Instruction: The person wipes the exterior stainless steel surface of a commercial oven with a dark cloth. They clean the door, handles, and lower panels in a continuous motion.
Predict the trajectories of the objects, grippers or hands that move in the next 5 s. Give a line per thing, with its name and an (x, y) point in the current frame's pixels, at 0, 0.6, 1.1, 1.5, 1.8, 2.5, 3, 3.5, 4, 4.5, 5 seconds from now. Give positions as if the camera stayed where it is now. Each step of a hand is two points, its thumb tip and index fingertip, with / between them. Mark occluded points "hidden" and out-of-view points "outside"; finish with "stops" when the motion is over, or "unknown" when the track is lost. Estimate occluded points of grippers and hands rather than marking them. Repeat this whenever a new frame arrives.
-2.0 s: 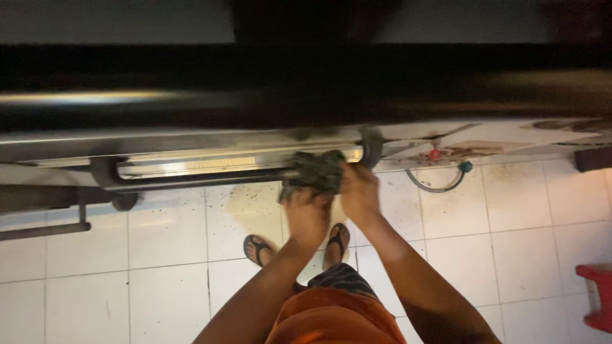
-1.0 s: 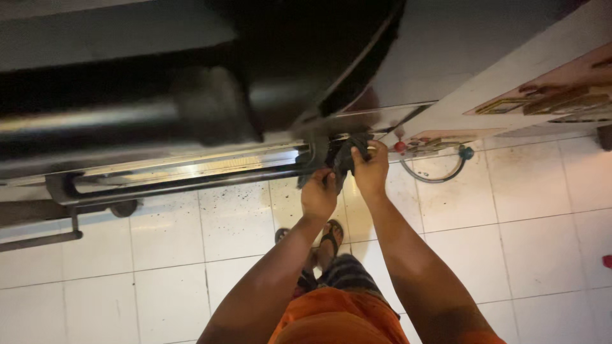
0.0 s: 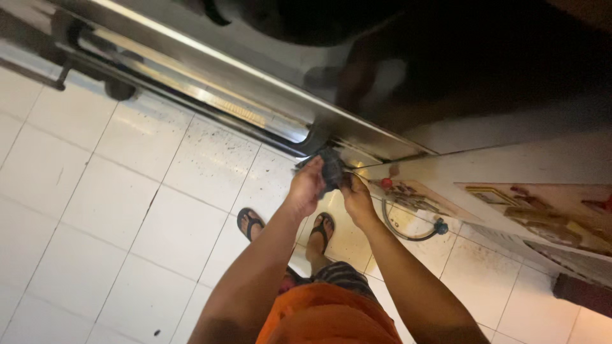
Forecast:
dark cloth: (330, 168) (327, 168) (335, 168) (346, 172) (350, 169) (346, 170) (346, 167) (351, 170) (345, 171) (330, 177) (327, 177)
left hand: (322, 167)/(331, 162) (335, 174)/(323, 152) (341, 177)/(331, 154) (344, 176)/(330, 163) (339, 164)/(330, 155) (335, 158)/(328, 158) (334, 155)/(329, 153) (340, 160)/(338, 159) (326, 157)/(326, 158) (346, 164)/(345, 170) (346, 162)/(348, 168)
right hand: (343, 189)/(341, 177) (348, 184)/(348, 175) (354, 181)/(356, 170) (357, 179)/(359, 169) (362, 173)/(364, 164) (359, 178)/(360, 169) (357, 176)/(359, 168) (362, 181)/(363, 175) (355, 182)/(353, 175) (370, 193)/(366, 190) (368, 193)/(369, 188)

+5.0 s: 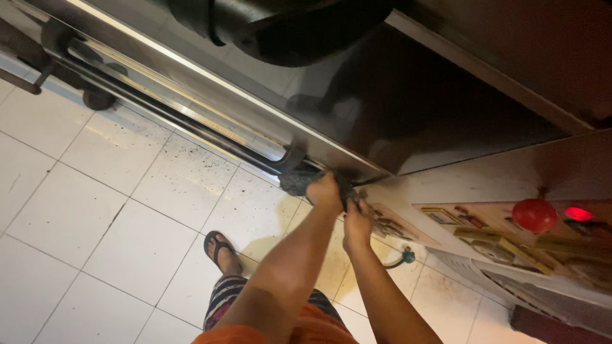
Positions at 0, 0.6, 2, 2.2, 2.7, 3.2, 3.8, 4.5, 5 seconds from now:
dark cloth: (312, 183) (336, 190) (347, 193) (326, 187) (245, 211) (176, 245) (159, 197) (155, 192) (209, 178)
left hand: (330, 170)/(331, 176) (317, 165)/(316, 170) (339, 169)/(331, 171) (313, 170)/(308, 173) (215, 212)/(216, 210) (115, 238)/(115, 235) (126, 250)/(101, 205) (146, 206)/(132, 176) (182, 188)/(185, 157)
right hand: (350, 200)/(351, 197) (344, 200)/(345, 197) (352, 201)/(351, 198) (337, 196)/(335, 193) (274, 200)/(272, 192) (205, 243)/(198, 201) (179, 199)/(177, 178) (172, 193)/(165, 173) (222, 186)/(233, 172)

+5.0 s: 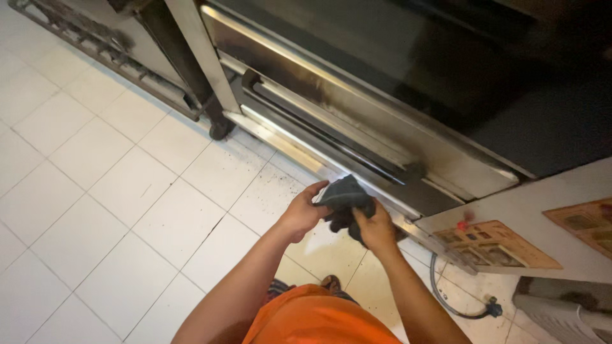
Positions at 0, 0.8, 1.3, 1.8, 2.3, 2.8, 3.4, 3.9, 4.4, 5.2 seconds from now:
dark cloth: (345, 202) (317, 131) (265, 90) (353, 200) (372, 206) (399, 226) (319, 166) (357, 179) (299, 146) (280, 134)
left hand: (330, 207)/(329, 183) (268, 172)/(261, 160) (239, 144)/(232, 138) (311, 140)/(294, 116) (326, 196)/(328, 182) (324, 205)/(327, 191) (299, 164)/(296, 154) (300, 156)/(297, 144) (270, 144)/(264, 134) (246, 141)/(238, 133)
right hand: (353, 209)/(359, 198) (302, 143)/(314, 123) (258, 85)/(268, 85) (360, 204)/(364, 199) (363, 205)/(382, 208) (396, 221)/(406, 231) (308, 165)/(321, 167) (357, 184)/(362, 181) (297, 151)/(301, 148) (280, 138)/(281, 137)

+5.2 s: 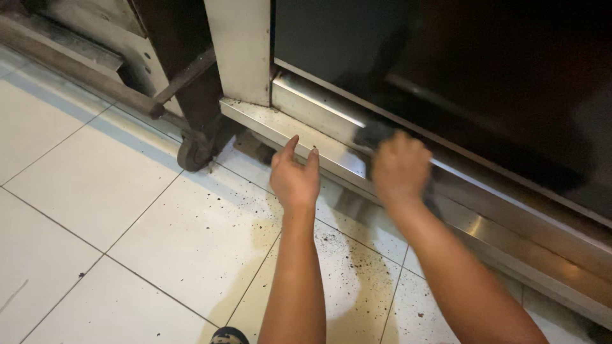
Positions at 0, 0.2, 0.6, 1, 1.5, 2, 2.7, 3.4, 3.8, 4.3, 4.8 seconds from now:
dark cloth: (382, 145) (331, 113) (331, 151) (424, 210) (272, 124) (369, 186) (511, 262) outside outside outside outside
left hand: (315, 154)/(294, 139) (308, 153)/(292, 133) (310, 164)/(291, 142) (324, 181)/(312, 172) (251, 176)/(251, 164) (311, 173)/(305, 164) (462, 251)/(461, 222) (478, 303)/(474, 288) (486, 299)/(470, 290) outside outside
right hand: (381, 154)/(385, 151) (332, 129)/(335, 117) (332, 163)/(333, 161) (405, 217)/(420, 217) (258, 134)/(261, 129) (354, 198)/(365, 196) (493, 249)/(505, 249) outside outside outside outside

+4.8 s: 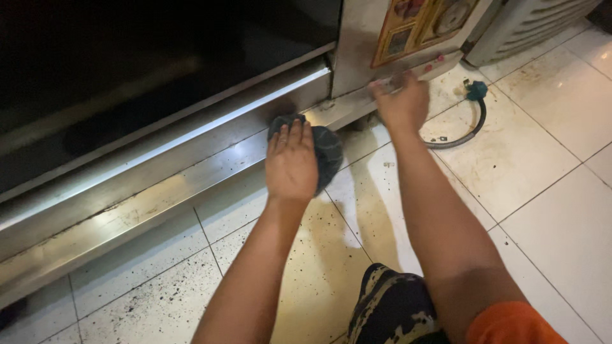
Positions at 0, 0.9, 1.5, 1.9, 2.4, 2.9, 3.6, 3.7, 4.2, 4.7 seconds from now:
dark cloth: (314, 148) (349, 137) (346, 134) (355, 136) (353, 141) (348, 138) (349, 138) (350, 139) (352, 117) (313, 101)
left hand: (303, 146)/(303, 121) (343, 129)/(344, 109) (340, 131)/(341, 109) (341, 141)/(343, 114) (342, 139)/(349, 116) (341, 135)/(346, 114) (339, 135)/(346, 112) (339, 135)/(347, 113) (334, 134)/(322, 99) (258, 161)/(234, 133)
right hand: (373, 88)/(398, 81) (429, 70)/(441, 64) (391, 89)/(395, 84) (376, 166)/(382, 143) (441, 248)/(441, 246) (406, 88)/(415, 81) (391, 83)/(398, 74) (392, 92)/(398, 77) (351, 123)/(366, 91) (307, 84)/(327, 77)

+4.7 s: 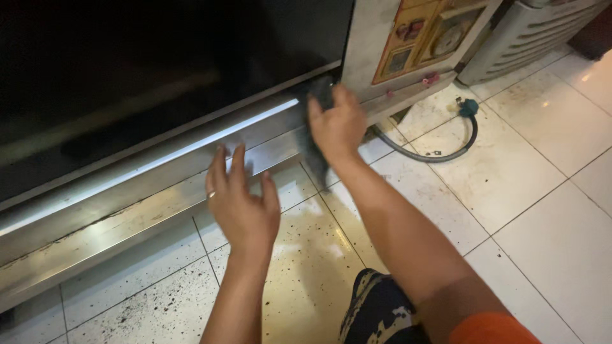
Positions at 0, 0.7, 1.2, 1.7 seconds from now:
dark cloth: (318, 115) (341, 103) (343, 85) (321, 125)
left hand: (267, 173)/(244, 146) (289, 169)/(269, 135) (314, 169)/(302, 138) (306, 155)/(290, 130)
right hand: (312, 99)/(332, 92) (346, 99)/(363, 97) (336, 88)/(369, 74) (319, 141)/(339, 114)

